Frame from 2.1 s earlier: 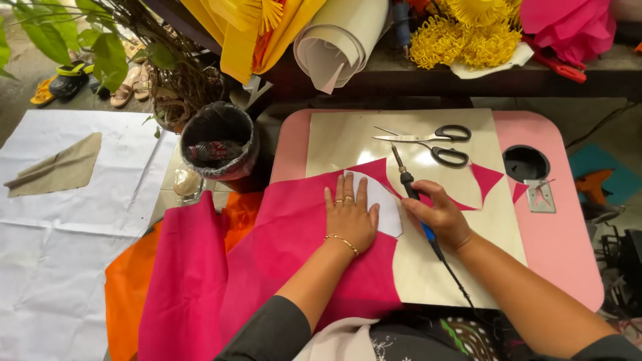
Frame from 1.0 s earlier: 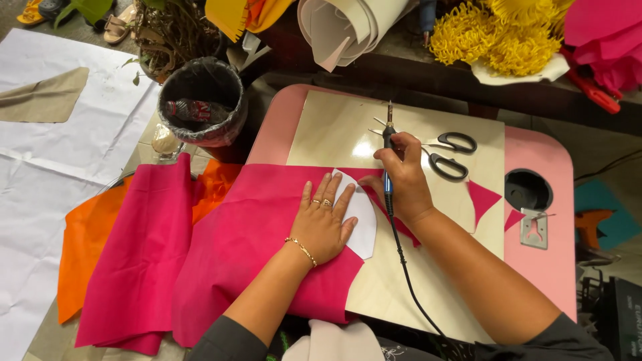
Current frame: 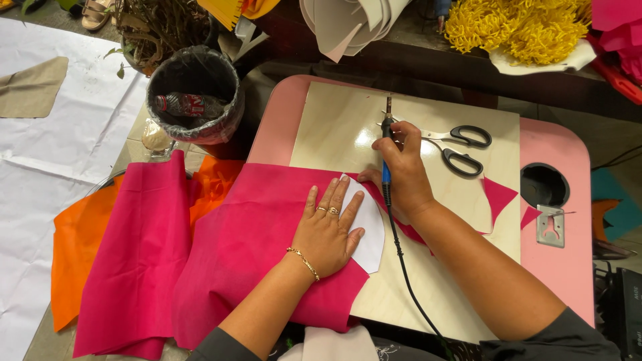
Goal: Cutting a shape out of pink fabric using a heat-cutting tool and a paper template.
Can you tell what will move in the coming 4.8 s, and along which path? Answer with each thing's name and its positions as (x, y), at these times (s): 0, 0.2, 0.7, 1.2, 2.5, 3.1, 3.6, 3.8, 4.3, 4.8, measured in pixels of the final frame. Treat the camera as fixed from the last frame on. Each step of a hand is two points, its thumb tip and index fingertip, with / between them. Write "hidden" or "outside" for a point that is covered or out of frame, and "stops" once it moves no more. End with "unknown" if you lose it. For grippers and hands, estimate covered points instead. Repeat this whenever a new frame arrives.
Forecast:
blue-handled heat-cutting tool: (386, 155) (385, 155) (395, 164) (412, 212) (412, 216) (418, 219) (425, 225) (427, 228) (429, 184) (396, 159)
pink fabric offcut strip: (391, 212) (390, 212) (393, 224) (391, 234) (391, 234) (391, 234) (391, 234) (391, 234) (391, 234) (403, 232)
right hand: (360, 171)/(377, 149) (360, 171)/(377, 149) (367, 175)/(381, 163) (395, 207)/(396, 196) (398, 211)/(397, 201) (406, 217)/(402, 204) (411, 223)/(407, 211) (412, 227)/(408, 216) (394, 184)/(414, 171) (364, 177)/(385, 149)

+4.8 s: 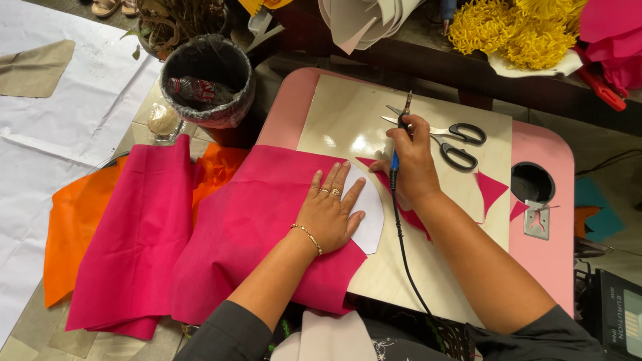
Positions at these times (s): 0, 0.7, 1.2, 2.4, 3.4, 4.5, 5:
blue-handled heat-cutting tool: (399, 145) (497, 218) (580, 226) (451, 88) (354, 118) (348, 116) (348, 116)
pink fabric offcut strip: (404, 211) (469, 255) (455, 238) stops
left hand: (364, 213)/(362, 180) (366, 206)/(365, 171) (366, 207)/(364, 180) (401, 234)/(371, 193) (410, 239)/(370, 194) stops
right hand: (368, 161)/(390, 135) (458, 233)/(484, 209) (572, 231)/(574, 229) (441, 83)/(447, 88) (344, 121)/(353, 125) (337, 120)/(346, 124) (338, 119)/(347, 122)

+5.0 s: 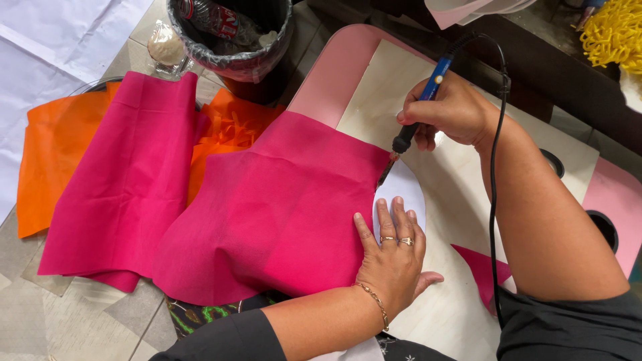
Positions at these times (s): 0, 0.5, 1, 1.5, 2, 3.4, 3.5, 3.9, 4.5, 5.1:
blue-handled heat-cutting tool: (416, 116) (419, 115) (422, 112) (426, 108) (428, 108) (437, 101) stops
left hand: (443, 277)/(412, 214) (443, 276)/(414, 214) (443, 275)/(414, 215) (442, 276)/(412, 213) (442, 276)/(412, 214) (433, 236)/(406, 194) stops
right hand: (401, 117)/(412, 124) (405, 114)/(416, 121) (408, 111)/(421, 118) (412, 107)/(425, 113) (415, 105)/(426, 110) (423, 102)/(427, 103) stops

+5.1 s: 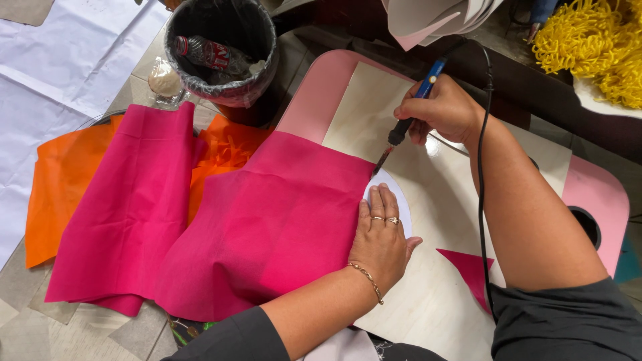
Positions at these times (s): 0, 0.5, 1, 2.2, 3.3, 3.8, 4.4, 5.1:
blue-handled heat-cutting tool: (409, 114) (416, 111) (420, 108) (422, 107) (427, 106) (443, 104) outside (582, 327)
left hand: (419, 241)/(390, 201) (420, 241)/(391, 196) (420, 240)/(392, 196) (410, 226)/(391, 191) (411, 225)/(391, 190) (411, 223)/(391, 189) (391, 213)/(389, 187) (390, 217)/(385, 187)
right hand: (398, 115)/(403, 117) (406, 111)/(411, 113) (410, 107)/(417, 109) (412, 106)/(417, 106) (418, 102)/(422, 104) (436, 98)/(441, 101) outside (613, 344)/(585, 327)

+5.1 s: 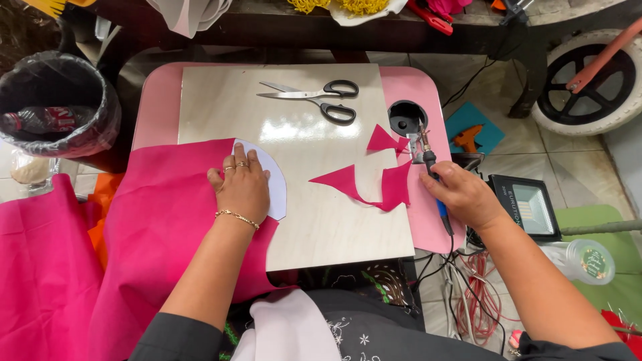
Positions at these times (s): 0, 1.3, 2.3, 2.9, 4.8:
left hand: (265, 175)/(249, 155) (249, 174)/(255, 154) (205, 175)/(202, 148) (208, 176)/(200, 146) (242, 193)/(211, 150)
right hand: (441, 176)/(424, 176) (264, 187)/(255, 174) (255, 186)/(256, 167) (256, 187)/(258, 168) unknown

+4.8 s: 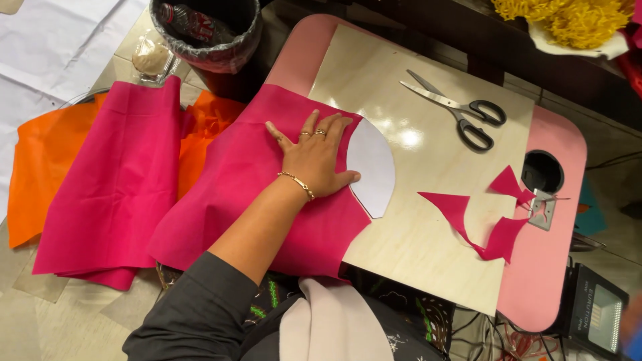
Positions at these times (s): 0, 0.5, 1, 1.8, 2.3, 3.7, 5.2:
blue-handled heat-cutting tool: hidden (566, 143) (412, 115) (387, 103) (380, 104) (374, 100) (379, 87)
left hand: (357, 177)/(346, 121) (353, 178)/(340, 121) (350, 178)/(338, 110) (350, 186)/(341, 109) (350, 188)/(334, 110) (350, 189)/(335, 111) unknown

